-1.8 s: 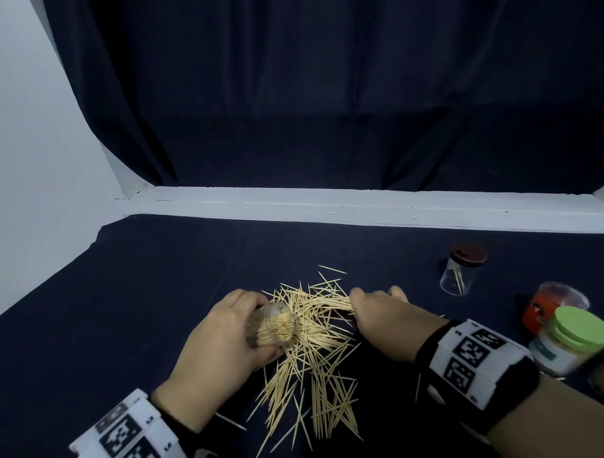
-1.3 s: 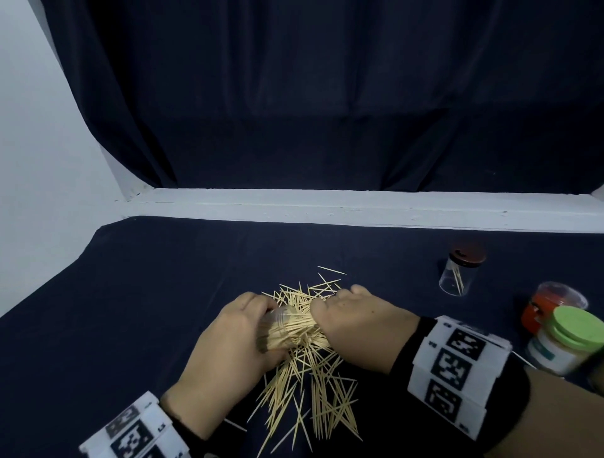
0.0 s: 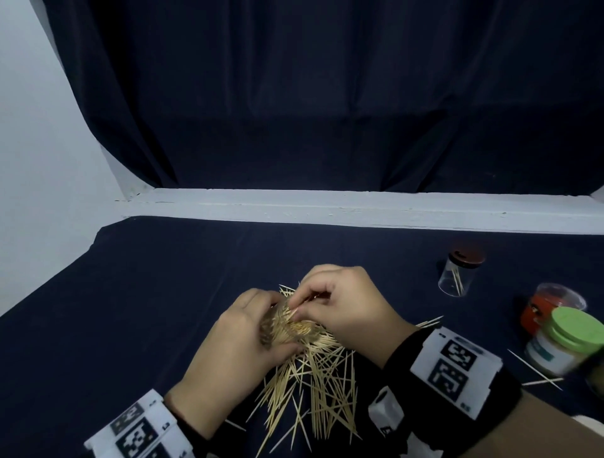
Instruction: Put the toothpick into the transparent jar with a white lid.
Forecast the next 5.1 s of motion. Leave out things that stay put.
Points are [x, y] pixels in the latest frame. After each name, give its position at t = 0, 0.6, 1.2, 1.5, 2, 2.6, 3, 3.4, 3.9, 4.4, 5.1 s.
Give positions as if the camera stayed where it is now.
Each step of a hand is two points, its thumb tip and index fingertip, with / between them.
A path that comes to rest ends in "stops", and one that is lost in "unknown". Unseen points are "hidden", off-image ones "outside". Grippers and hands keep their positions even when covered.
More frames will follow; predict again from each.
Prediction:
transparent toothpick jar: [280, 324] [273, 318] [268, 311] [273, 310] [274, 312] [266, 305] [269, 308] [268, 307] [268, 306] [260, 304] [242, 302]
bunch of toothpicks: [291, 318] [288, 312] [282, 313] [283, 311] [286, 313] [273, 311] [277, 317] [273, 317] [274, 311] [269, 302] hidden
left hand: [304, 354]/[294, 308] [295, 347]/[288, 303] [288, 337]/[280, 297] [287, 337]/[278, 295] [284, 338]/[283, 298] [276, 329]/[273, 290] [280, 336]/[280, 294] [278, 336]/[273, 293] [285, 334]/[275, 292] [291, 331]/[271, 287] [254, 323]/[245, 289]
right hand: [288, 314]/[287, 309] [293, 321]/[295, 310] [285, 315]/[279, 305] [289, 338]/[285, 322] [307, 314]/[284, 321] [259, 351]/[260, 324] [278, 315]/[279, 311] [276, 341]/[271, 329] [272, 337]/[268, 327] [270, 327]/[257, 315] [335, 293]/[338, 283]

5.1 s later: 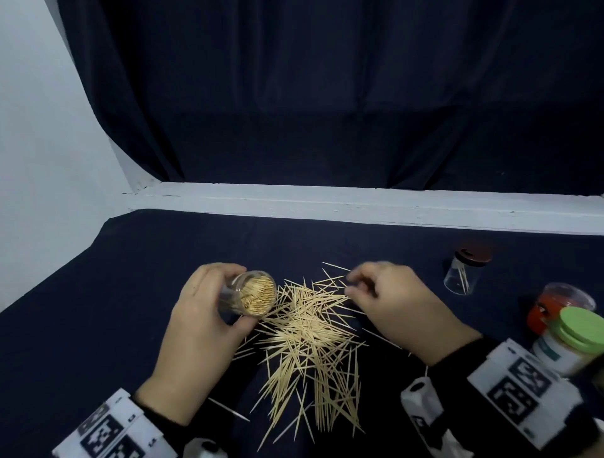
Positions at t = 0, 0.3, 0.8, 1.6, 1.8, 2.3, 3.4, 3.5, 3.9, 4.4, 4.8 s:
transparent toothpick jar: [248, 294] [254, 294] [256, 294] [264, 297] [268, 298] [265, 298] [281, 318] [283, 317] [281, 314] stops
bunch of toothpicks: [316, 332] [316, 332] [316, 332] [307, 326] [306, 331] [301, 325] [292, 316] [290, 315] [304, 300] [301, 298] [298, 298]
left hand: [260, 316]/[251, 282] [267, 316]/[257, 281] [264, 317]/[256, 282] [271, 321]/[264, 284] [275, 320]/[269, 286] [275, 319]/[268, 285] [286, 343]/[290, 301] [291, 344]/[290, 301] [298, 335]/[290, 295] stops
right hand: [341, 287]/[344, 278] [328, 400]/[363, 360] [321, 303]/[330, 308] [305, 335]/[340, 314] [292, 361]/[323, 318] [330, 335]/[322, 321] [308, 298]/[306, 289] [306, 302]/[301, 290] [303, 310]/[305, 286] [316, 303]/[297, 277] [302, 293]/[301, 285]

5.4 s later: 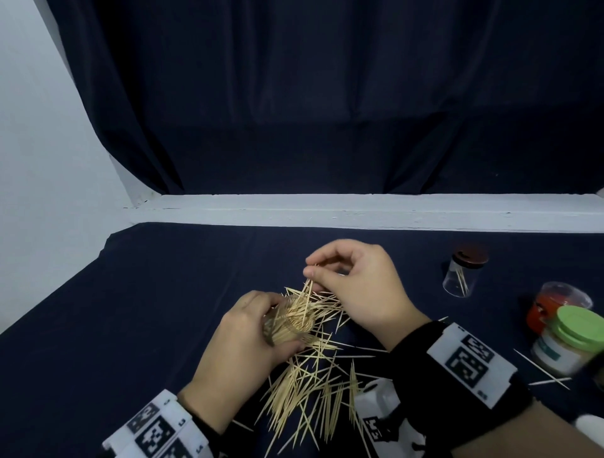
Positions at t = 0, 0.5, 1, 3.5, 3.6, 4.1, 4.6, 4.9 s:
transparent toothpick jar: [286, 322] [285, 316] [285, 315] [249, 314] [250, 315] [255, 318] [265, 322] [261, 323]
bunch of toothpicks: hidden hidden [332, 407] [297, 434] [313, 396] [324, 381] [297, 349] [301, 342]
left hand: [308, 349]/[294, 305] [304, 343]/[290, 302] [304, 342]/[291, 301] [264, 340]/[248, 298] [265, 340]/[250, 297] [265, 343]/[253, 302] [276, 349]/[266, 307] [274, 349]/[266, 308]
right hand: [303, 271]/[307, 266] [307, 286]/[309, 279] [316, 280]/[304, 273] [315, 420]/[321, 411] [324, 388]/[327, 391] [339, 402]/[300, 362] [312, 365]/[292, 350] [330, 352]/[317, 351]

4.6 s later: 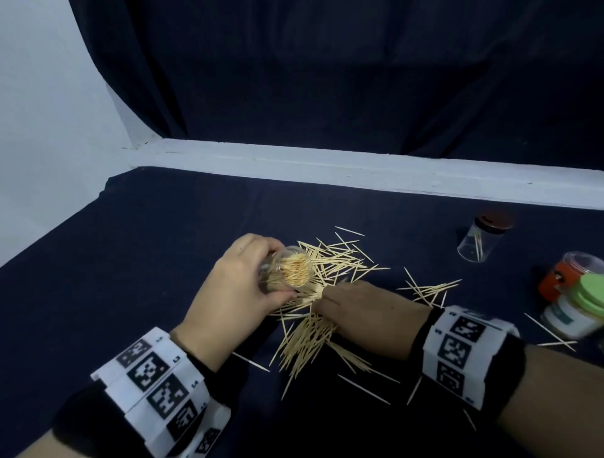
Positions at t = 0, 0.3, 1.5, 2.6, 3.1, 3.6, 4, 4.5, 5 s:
transparent toothpick jar: [285, 270] [282, 270] [294, 278] [302, 287] [301, 286] [302, 283] [302, 278] [296, 277] [293, 278]
bunch of toothpicks: [316, 298] [320, 293] [323, 275] [328, 284] [326, 277] [326, 274] [328, 269] [320, 267] [312, 267]
left hand: [295, 298]/[287, 255] [294, 297]/[288, 256] [306, 307]/[303, 268] [316, 321]/[315, 276] [320, 319]/[316, 273] [325, 314]/[314, 269] [319, 309]/[312, 262] [314, 306]/[307, 264] [318, 306]/[308, 265]
right hand: [327, 315]/[306, 301] [345, 305]/[331, 303] [357, 280]/[330, 276] [325, 295]/[316, 286] [321, 283]/[314, 284] [327, 279]/[322, 279] [330, 281]/[328, 270] [319, 280]/[313, 271] [308, 276]/[299, 279]

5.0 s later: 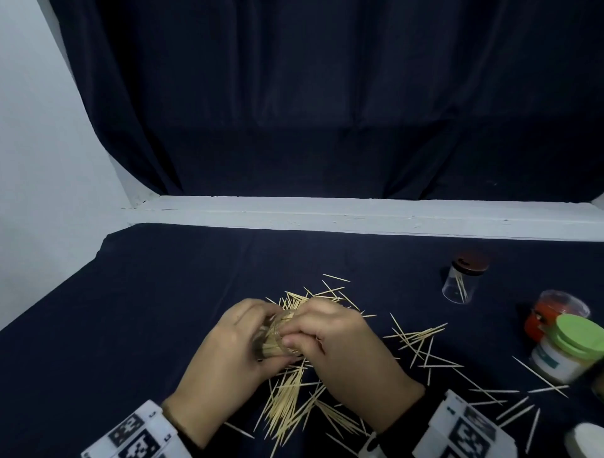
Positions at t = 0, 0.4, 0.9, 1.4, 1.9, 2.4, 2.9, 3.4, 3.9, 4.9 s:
transparent toothpick jar: [273, 337] [279, 337] [269, 329] [268, 328] [233, 316] [236, 316] [232, 314] [239, 314] [243, 318] [260, 330]
bunch of toothpicks: [285, 401] [285, 401] [285, 401] [285, 401] [285, 401] [283, 407] [277, 406] [276, 400] [276, 396] [273, 328]
left hand: [298, 365]/[287, 323] [298, 367]/[289, 319] [283, 354]/[277, 310] [275, 356]/[274, 307] [245, 341]/[233, 300] [250, 337]/[235, 297] [245, 334]/[230, 295] [251, 333]/[237, 296] [254, 337]/[242, 300] [271, 353]/[264, 308]
right hand: [284, 337]/[278, 338] [295, 327]/[284, 321] [288, 336]/[281, 341] [286, 334]/[278, 336] [316, 423]/[297, 356] [310, 406]/[317, 399] [293, 427]/[256, 373] [289, 398]/[271, 372] [293, 377]/[295, 376] [296, 315]/[295, 322]

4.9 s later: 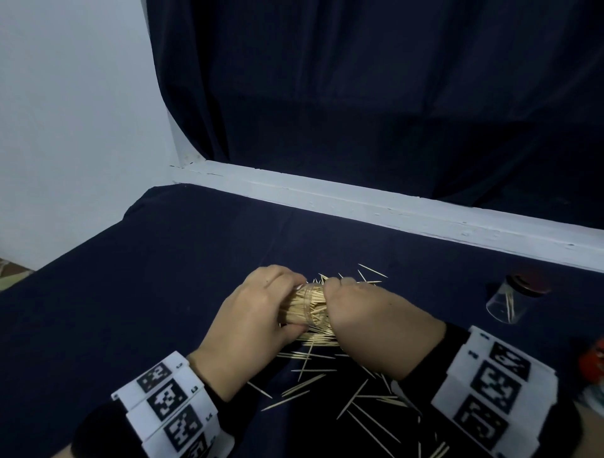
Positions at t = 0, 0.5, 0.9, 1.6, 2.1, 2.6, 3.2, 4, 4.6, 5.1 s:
transparent toothpick jar: [299, 306] [294, 303] [292, 303] [292, 300] [296, 303] [294, 303] [297, 296] [294, 299] [296, 302] [284, 287]
bunch of toothpicks: [318, 306] [319, 292] [317, 292] [315, 286] [313, 276] [311, 295] [312, 290] [305, 300] [305, 305] hidden
left hand: [306, 330]/[307, 285] [305, 330]/[303, 284] [306, 331]/[301, 283] [309, 325]/[302, 280] [313, 330]/[305, 282] [318, 330]/[309, 284] [313, 325]/[303, 280] [307, 322]/[304, 280] [305, 321]/[305, 281] [290, 306]/[286, 271]
right hand: [342, 298]/[335, 305] [311, 291]/[307, 261] [305, 289]/[304, 284] [310, 293]/[310, 272] [317, 266]/[315, 254] [314, 287]/[306, 282] [317, 308]/[323, 280] [318, 300]/[308, 291] [316, 301]/[301, 292] [324, 349]/[332, 301]

